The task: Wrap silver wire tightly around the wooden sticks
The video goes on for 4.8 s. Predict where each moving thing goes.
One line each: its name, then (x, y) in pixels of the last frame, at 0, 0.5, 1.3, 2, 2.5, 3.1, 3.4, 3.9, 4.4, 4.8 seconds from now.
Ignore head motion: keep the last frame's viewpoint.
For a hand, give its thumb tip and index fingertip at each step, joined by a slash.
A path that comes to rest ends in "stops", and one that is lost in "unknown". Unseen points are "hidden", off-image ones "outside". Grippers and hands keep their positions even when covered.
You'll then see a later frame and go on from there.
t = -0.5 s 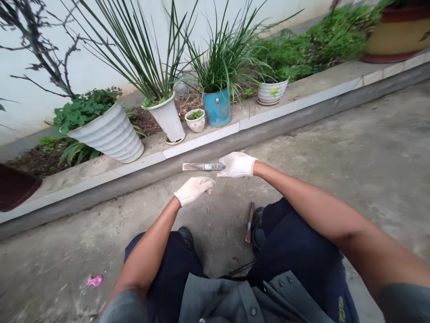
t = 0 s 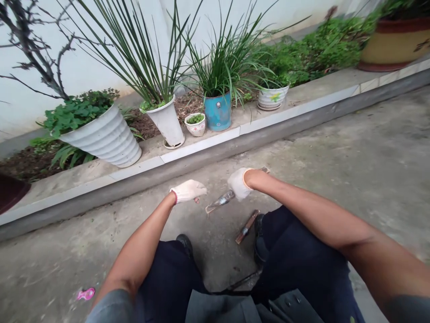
wooden stick bundle wrapped in silver wire: (235, 191) (211, 157) (226, 169) (217, 185) (216, 181) (215, 176) (229, 187) (215, 161) (227, 187) (226, 170)
brown wooden stick with a small wire coil: (247, 227) (234, 209) stops
left hand: (208, 192)/(204, 198) (204, 170)/(207, 178) (211, 184)/(209, 191) (208, 186)/(206, 191) (215, 187)/(211, 195) unknown
right hand: (240, 197)/(239, 193) (211, 164)/(216, 161) (225, 177)/(224, 173) (223, 196)/(227, 193) unknown

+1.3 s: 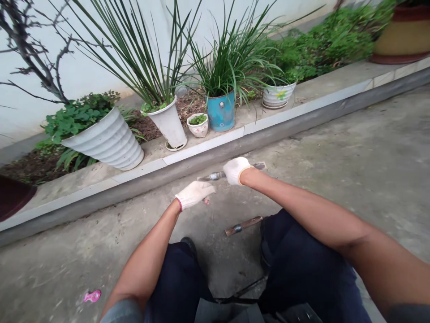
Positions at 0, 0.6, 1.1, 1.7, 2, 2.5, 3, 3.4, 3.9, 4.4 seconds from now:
wooden stick bundle wrapped in silver wire: (231, 172) (222, 191) (221, 186) (220, 181) (234, 192) (219, 165) (232, 191) (231, 174) (225, 184) hidden
brown wooden stick with a small wire coil: (244, 226) (244, 226) (244, 226) (244, 226) (244, 226) (244, 226) (244, 226) (244, 226) (244, 226) (250, 239)
right hand: (230, 181)/(229, 176) (229, 203)/(232, 199) unknown

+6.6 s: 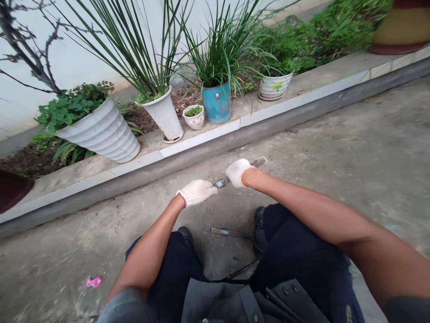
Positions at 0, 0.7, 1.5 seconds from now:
wooden stick bundle wrapped in silver wire: (235, 176) (224, 180) (218, 167)
brown wooden stick with a small wire coil: (231, 233) (231, 236) (224, 247)
left hand: (217, 190)/(208, 199) (210, 183)/(208, 188) (215, 179)/(214, 187)
right hand: (235, 186)/(232, 182) (227, 192)/(232, 186) (217, 179)/(226, 176)

